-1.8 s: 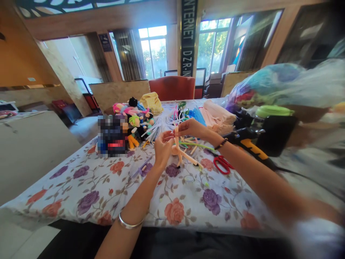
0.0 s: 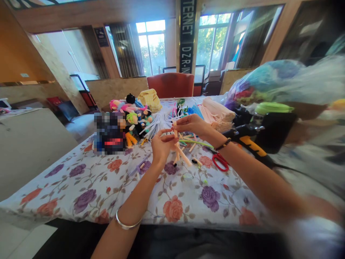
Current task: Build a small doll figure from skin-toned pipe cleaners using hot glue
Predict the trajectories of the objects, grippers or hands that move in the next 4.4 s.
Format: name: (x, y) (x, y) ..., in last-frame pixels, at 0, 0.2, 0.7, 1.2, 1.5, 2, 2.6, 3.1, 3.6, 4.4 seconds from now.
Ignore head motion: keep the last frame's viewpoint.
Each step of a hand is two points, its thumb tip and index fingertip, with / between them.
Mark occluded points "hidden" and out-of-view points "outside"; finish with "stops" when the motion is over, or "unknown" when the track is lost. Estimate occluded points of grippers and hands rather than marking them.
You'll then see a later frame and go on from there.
left hand: (181, 138)/(172, 131) (181, 138)/(173, 131) (183, 138)/(181, 137) (185, 138)/(183, 138) (184, 138)/(181, 137) stops
right hand: (174, 130)/(173, 129) (174, 127)/(174, 127) (176, 122)/(175, 123) (176, 121)/(175, 121) (176, 120)/(175, 121) (177, 121)/(176, 120) (176, 125)/(174, 122) (174, 127)/(173, 122) (175, 130)/(173, 125) (177, 130)/(174, 124)

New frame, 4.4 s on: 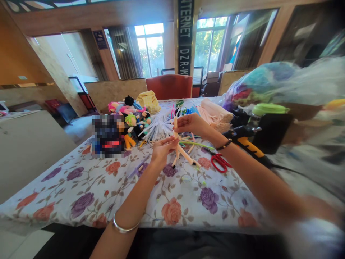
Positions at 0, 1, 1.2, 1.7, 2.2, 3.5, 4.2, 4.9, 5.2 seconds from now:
peach pipe-cleaner doll: (177, 142) (177, 142) (178, 141) (177, 141) (177, 141) (177, 143) (178, 144) (163, 141) (157, 138)
left hand: (182, 140)/(177, 138) (180, 139)/(177, 138) (181, 140)/(178, 138) (182, 141)/(178, 139) (178, 140)/(175, 136) (178, 134)/(179, 133) (181, 137)/(180, 136) (162, 131)/(160, 132) (158, 130)/(155, 132)
right hand: (175, 132)/(172, 126) (173, 132)/(172, 125) (173, 133)/(171, 125) (177, 125)/(175, 123) (177, 126)/(177, 124) (174, 131)/(175, 126) (179, 114)/(179, 114) (203, 126)/(204, 127) (216, 146)/(217, 143)

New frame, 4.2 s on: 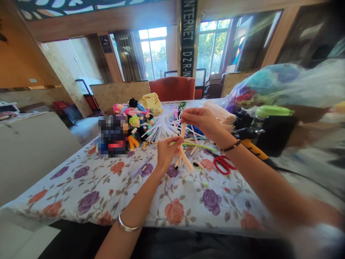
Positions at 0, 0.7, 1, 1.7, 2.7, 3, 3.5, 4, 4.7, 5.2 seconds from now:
peach pipe-cleaner doll: (181, 145) (167, 142) (161, 139) (182, 145) (172, 145) (170, 139) (173, 139) (175, 136) (179, 134) (179, 135)
left hand: (184, 139)/(183, 138) (165, 132)/(163, 133) (161, 131)/(159, 133) (181, 136)/(178, 133) (173, 135)/(171, 131) (171, 134)/(167, 131) (171, 133)/(166, 129) (181, 139)/(171, 124) (181, 138)/(177, 126) (182, 137)/(172, 130)
right hand: (183, 116)/(182, 116) (206, 128)/(207, 129) (218, 147)/(220, 145) (174, 133)/(177, 133) (207, 103)/(202, 103) (196, 149)/(185, 139) (177, 140)/(177, 141) (179, 134)/(176, 130) (178, 136)/(171, 125) (176, 135)/(172, 127)

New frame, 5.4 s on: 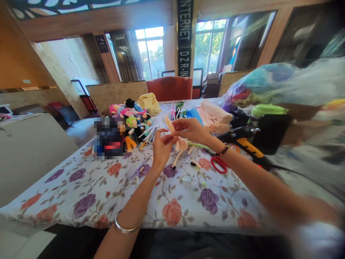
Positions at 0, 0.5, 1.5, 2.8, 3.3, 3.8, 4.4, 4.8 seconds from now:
peach pipe-cleaner doll: (176, 136) (179, 140) (185, 149) (183, 148) (179, 132) (177, 132) (177, 134) (179, 141)
left hand: (180, 138)/(168, 132) (183, 141)/(171, 133) (186, 153)/(187, 140) (184, 150)/(185, 151) (165, 129)/(182, 136) (174, 132)/(178, 133) (177, 132)/(179, 137) (177, 135)/(182, 140)
right hand: (172, 135)/(170, 129) (172, 133)/(174, 133) (182, 129)/(173, 131) (183, 129)/(182, 131) (188, 112)/(185, 112) (181, 133)/(176, 124) (178, 134)/(175, 126) (182, 128)/(181, 127)

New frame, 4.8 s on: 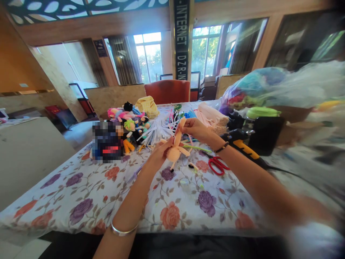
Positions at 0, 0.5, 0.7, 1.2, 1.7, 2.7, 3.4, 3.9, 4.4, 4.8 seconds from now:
peach pipe-cleaner doll: (176, 144) (174, 148) (175, 144) (165, 137) (161, 140) (157, 145) (156, 145) (157, 144) (154, 146) (152, 147)
red-handled scissors: (216, 164) (216, 164) (216, 164) (216, 164) (216, 164) (216, 164) (214, 162) (210, 149) (201, 157) (194, 163)
left hand: (174, 138)/(179, 142) (172, 138)/(177, 141) (169, 134)/(170, 132) (172, 139)/(169, 127) (166, 142)/(168, 126) (167, 139)/(171, 139) (169, 139)/(173, 137) (172, 141)/(175, 140) (167, 146)/(175, 142) (172, 144)/(179, 136)
right hand: (179, 131)/(178, 130) (175, 135)/(174, 135) (175, 132)/(174, 132) (166, 137)/(168, 136) (171, 132)/(170, 126) (172, 134)/(169, 135) (214, 161)/(220, 163) (209, 152)/(212, 154) (196, 160)/(201, 166) (192, 155)/(191, 176)

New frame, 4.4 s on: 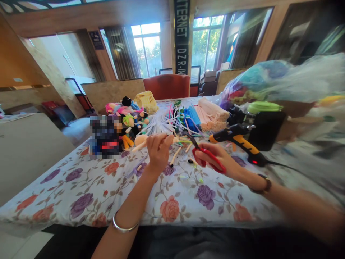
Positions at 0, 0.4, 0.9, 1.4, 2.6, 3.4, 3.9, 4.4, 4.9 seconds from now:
peach pipe-cleaner doll: (153, 141) (151, 142) (156, 142) (158, 142) (161, 139) (162, 144) (163, 144) (162, 143) (159, 144)
red-handled scissors: (201, 151) (194, 157) (189, 153) (190, 150) (194, 146) (190, 148) (192, 148) (191, 149) (187, 150)
left hand: (166, 141)/(174, 137) (171, 139)/(178, 130) (176, 140)/(182, 127) (174, 140)/(181, 128) (167, 132)/(170, 130) (177, 137)/(177, 131) (179, 138)/(179, 124) (180, 138)/(180, 125) (176, 136)/(177, 137)
right hand: (195, 154)/(200, 161) (191, 149)/(190, 170) (184, 143)/(184, 163) (184, 142)/(184, 159) (185, 142)/(189, 152) (182, 144)/(186, 155) (182, 144)/(187, 155) (182, 144)/(188, 157) (179, 144)/(181, 156)

